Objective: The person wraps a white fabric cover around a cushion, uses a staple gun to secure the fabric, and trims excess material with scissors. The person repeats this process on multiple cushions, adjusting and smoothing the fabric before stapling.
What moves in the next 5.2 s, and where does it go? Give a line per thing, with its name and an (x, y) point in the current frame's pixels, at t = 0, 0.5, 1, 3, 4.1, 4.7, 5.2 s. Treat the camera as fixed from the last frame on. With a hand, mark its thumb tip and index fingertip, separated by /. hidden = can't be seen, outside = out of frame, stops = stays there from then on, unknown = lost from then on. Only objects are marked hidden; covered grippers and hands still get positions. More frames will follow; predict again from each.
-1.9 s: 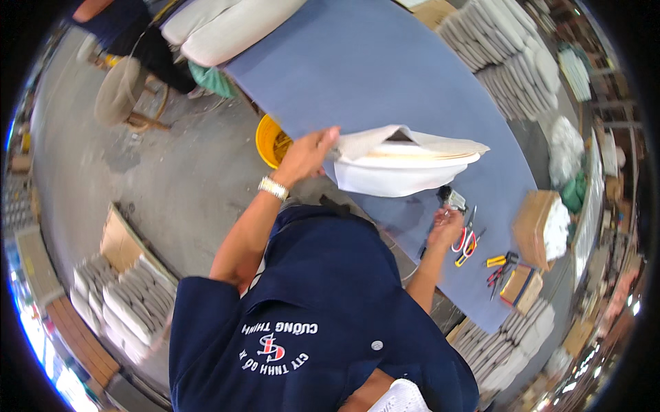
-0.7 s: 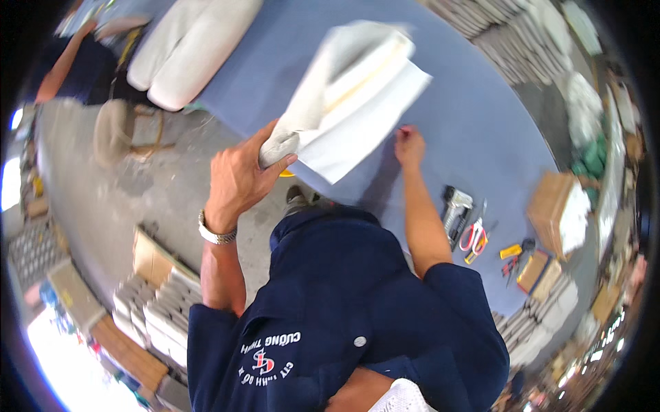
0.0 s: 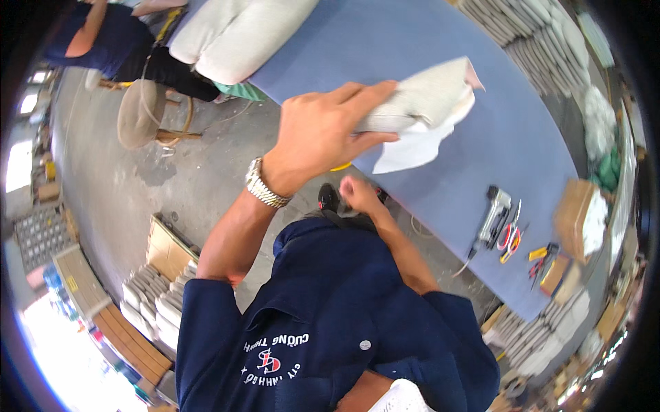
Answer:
cushion with white fabric cover: (421, 111) (387, 147) (403, 155) (384, 152) (485, 201) (479, 181) (478, 173)
silver pneumatic staple gun: (492, 216) (492, 216) (492, 216) (515, 225) (515, 241) stops
left hand: (391, 138)/(393, 85) (337, 208)/(356, 181) (362, 221)/(389, 209) unknown
right hand: (340, 188)/(344, 182) (382, 223)/(385, 221) (392, 256)/(391, 255) (497, 224)/(513, 218) (562, 154)/(558, 145) (548, 149)/(549, 150) (546, 143)/(546, 144)

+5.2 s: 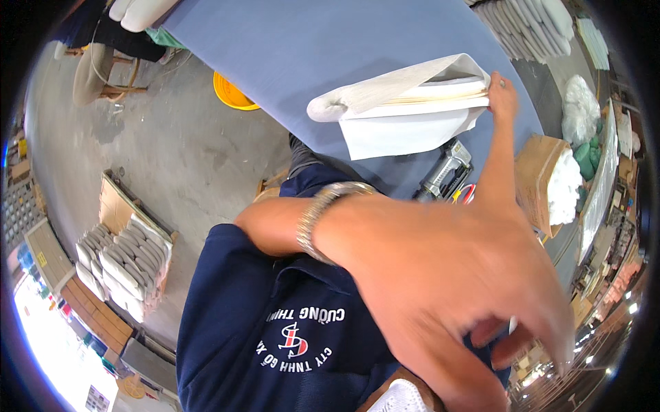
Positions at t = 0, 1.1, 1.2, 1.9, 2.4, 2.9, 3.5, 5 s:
cushion with white fabric cover: (404, 106) (378, 117) (359, 133) (388, 161) (388, 166) (392, 161) (393, 162) (392, 147)
left hand: (473, 349)/(544, 292) (278, 78)/(272, 116) (259, 91)/(256, 124) (420, 168)/(428, 127) (446, 147)/(446, 130) (450, 133)/(459, 122) (453, 138)/(460, 128) (444, 166)/(458, 157)
right hand: (492, 71)/(496, 78) (492, 88)/(479, 87) (470, 102)/(462, 98) (456, 141)/(456, 129) (458, 138)/(456, 133) (465, 133)/(458, 126) (464, 140)/(464, 124) (464, 151)/(469, 137)

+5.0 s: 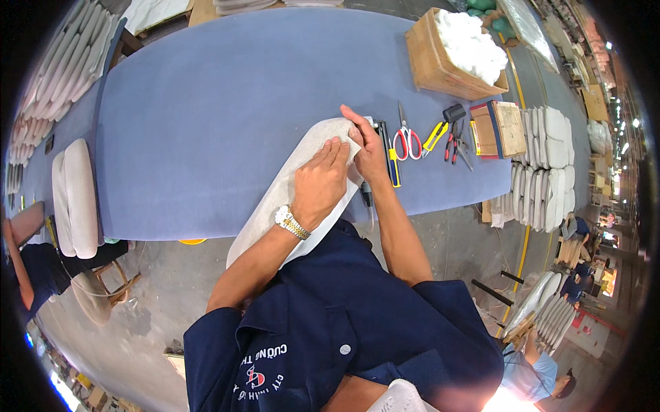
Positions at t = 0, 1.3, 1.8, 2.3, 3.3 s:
cushion with white fabric cover: (299, 185) (279, 129) (287, 138) (286, 141) (285, 126)
left hand: (342, 161)/(344, 142) (232, 175)/(241, 166) (266, 189)/(243, 172) (268, 191)/(243, 171) (258, 189)/(236, 169)
right hand: (349, 128)/(342, 112) (276, 164)/(253, 144) (235, 170)/(240, 164) (248, 169)/(243, 163) (342, 114)/(340, 117)

